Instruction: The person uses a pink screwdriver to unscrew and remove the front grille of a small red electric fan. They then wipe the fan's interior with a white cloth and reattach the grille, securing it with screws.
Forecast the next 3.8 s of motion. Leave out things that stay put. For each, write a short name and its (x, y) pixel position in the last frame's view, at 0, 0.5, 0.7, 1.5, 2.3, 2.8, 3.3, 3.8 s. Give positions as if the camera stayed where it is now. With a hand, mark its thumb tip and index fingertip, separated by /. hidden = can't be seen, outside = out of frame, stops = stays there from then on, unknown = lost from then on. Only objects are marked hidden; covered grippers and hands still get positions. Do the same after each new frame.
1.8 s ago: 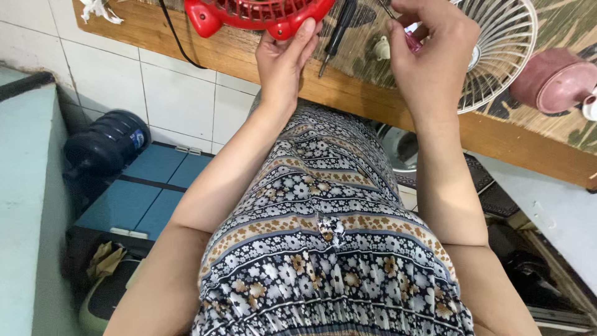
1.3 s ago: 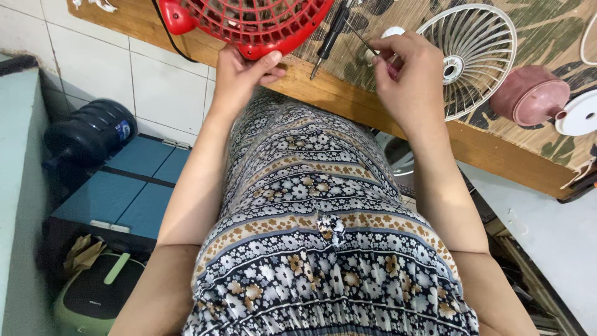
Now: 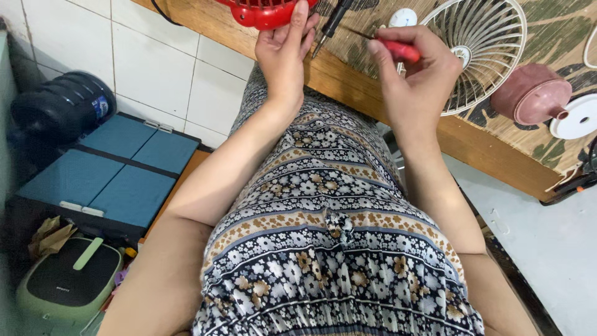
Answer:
small red electric fan: (268, 7) (271, 7) (273, 7) outside outside (289, 1) (290, 0) outside
pink screwdriver: (390, 47) (403, 20) (396, 10) outside (361, 40) (378, 35) (395, 31) (413, 26)
left hand: (300, 14)/(298, 7) (289, 19)/(274, 6) (286, 19)/(260, 1) (299, 25)/(285, 7) (303, 27)/(292, 11) (302, 25)/(289, 8) (307, 28)/(298, 14) (250, 22)/outside
right hand: (374, 44)/(382, 34) (383, 7)/(387, 6) outside outside (371, 42)/(364, 33) (363, 25)/(364, 14) (377, 21)/(376, 2) (429, 51)/(422, 43)

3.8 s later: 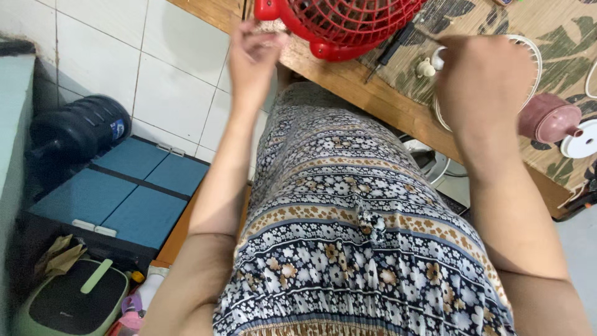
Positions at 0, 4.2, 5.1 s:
small red electric fan: (350, 17) (372, 22) (381, 17)
left hand: (289, 38)/(262, 18) (468, 24)/outside outside
right hand: (450, 59)/(443, 53) (390, 101)/(390, 99) (450, 53)/(468, 37)

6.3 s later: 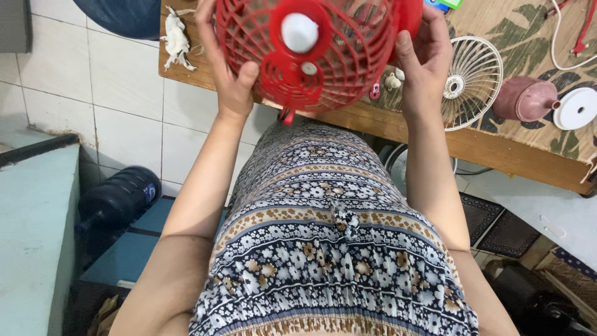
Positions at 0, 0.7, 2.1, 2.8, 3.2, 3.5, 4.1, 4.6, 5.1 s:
small red electric fan: (310, 47) (301, 63) (320, 54) (295, 72) (301, 78) (311, 83) (311, 79) (319, 71) (315, 68)
pink screwdriver: (375, 90) (375, 90) (375, 90) hidden hidden hidden (371, 85) (348, 70) (324, 53)
left hand: (255, 71)/(218, 4) (256, 105)/(195, 56) (318, 106)/(218, 39) (250, 36)/(243, 5) (272, 50)/(254, 8) (290, 56)/(272, 15) (276, 73)/(266, 15) (279, 54)/(271, 17) (265, 38)/(265, 11)
right hand: (402, 33)/(412, 5) (410, 14)/outside outside (381, 70)/(390, 67) (396, 69)/(403, 65) (433, 56)/(429, 51) (382, 95)/(372, 77) (355, 99)/(351, 60) (327, 82)/(328, 44)

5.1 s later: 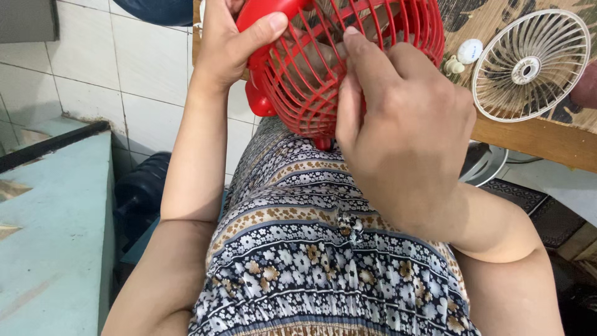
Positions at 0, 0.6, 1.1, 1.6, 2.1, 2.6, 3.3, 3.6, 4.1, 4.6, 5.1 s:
small red electric fan: (336, 54) (356, 60) (373, 64) (385, 67) (383, 67) (383, 68) (388, 68) (389, 69) (391, 68) (389, 70) (398, 72)
pink screwdriver: (345, 39) (382, 47) (436, 100) (434, 102) (422, 87) (425, 104) (437, 102) (437, 103) (429, 99) (416, 79) (424, 104)
left hand: (279, 24)/outside (327, 44)/outside (354, 83)/(340, 3) (370, 98)/(363, 19) (369, 95)/(363, 17) (368, 97)/(367, 18) (372, 98)/(372, 20) (371, 99)/(371, 17) (373, 101)/(376, 21) (372, 98)/(374, 17) (377, 104)/(381, 25)
right hand: (348, 77)/(349, 33) (392, 79)/(389, 45) (427, 100)/(424, 76) (435, 111)/(431, 89) (444, 107)/(429, 77) (433, 115)/(415, 86) (437, 112)/(425, 82) (434, 109)/(423, 76) (430, 109)/(422, 84) (443, 105)/(428, 61) (437, 105)/(415, 107)

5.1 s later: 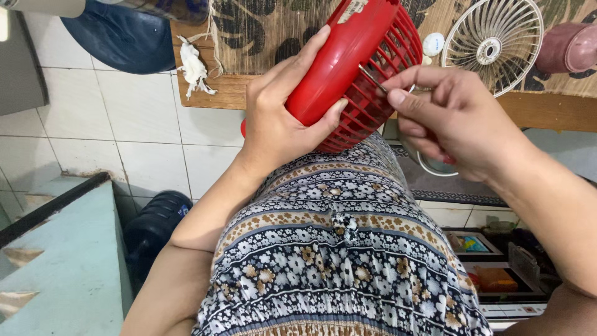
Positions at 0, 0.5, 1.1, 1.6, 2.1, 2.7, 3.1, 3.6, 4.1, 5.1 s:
small red electric fan: (351, 71) (351, 72) (351, 70) (326, 60) (350, 70) stops
pink screwdriver: (390, 95) (392, 83) (388, 73) (440, 76) (397, 45) (395, 58) (393, 43) (417, 79) (412, 70) (403, 54)
left hand: (342, 103)/(322, 34) (341, 102)/(321, 32) (342, 96)/(319, 30) (359, 73)/(333, 7) (368, 75)/(371, 43) (365, 68)/(375, 97) (371, 60)/(369, 74) (393, 83)/(405, 126) (398, 101)/(398, 91) (388, 97)/(391, 92)
right hand: (397, 93)/(379, 100) (392, 88)/(386, 91) (397, 85)/(394, 64) (502, 17)/(477, 14) (471, 1)/outside (461, 2)/(444, 10) outside/(493, 3) outside/(522, 18) outside/(519, 24) (420, 64)/(401, 29)

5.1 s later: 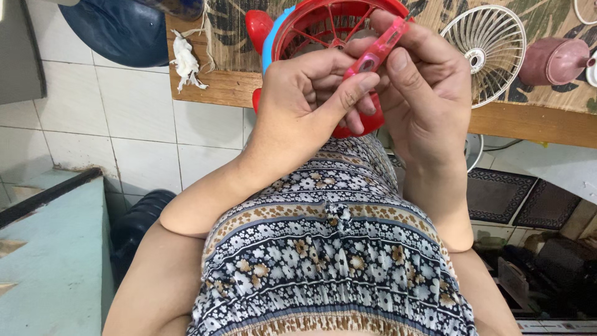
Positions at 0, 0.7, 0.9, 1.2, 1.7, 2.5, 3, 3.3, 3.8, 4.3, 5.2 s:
small red electric fan: (334, 58) (334, 58) (334, 58) (340, 61) (335, 52) (294, 54) (319, 55) (326, 56) (327, 56) (322, 52) (310, 56)
pink screwdriver: (384, 45) (396, 48) (415, 43) (442, 34) (460, 43) (424, 83) (330, 51) (344, 57) (330, 49) (339, 16) (352, 15)
left hand: (369, 85)/(373, 82) (378, 88)/(382, 84) (397, 108)/(384, 75) (383, 140)/(397, 59) (360, 92)/(353, 28) (224, 51)/outside (271, 62)/outside (282, 70)/(271, 4) (288, 65)/(272, 1) (297, 49)/outside outside/(290, 1)
right hand: (400, 54)/(384, 21) (411, 56)/(396, 23) (431, 42)/(421, 16) (465, 30)/(452, 19) (480, 40)/(464, 25) (419, 85)/(423, 79) (343, 62)/(337, 52) (343, 59)/(340, 52) (350, 78)/(331, 44) (378, 40)/(367, 34) (353, 38)/(356, 22)

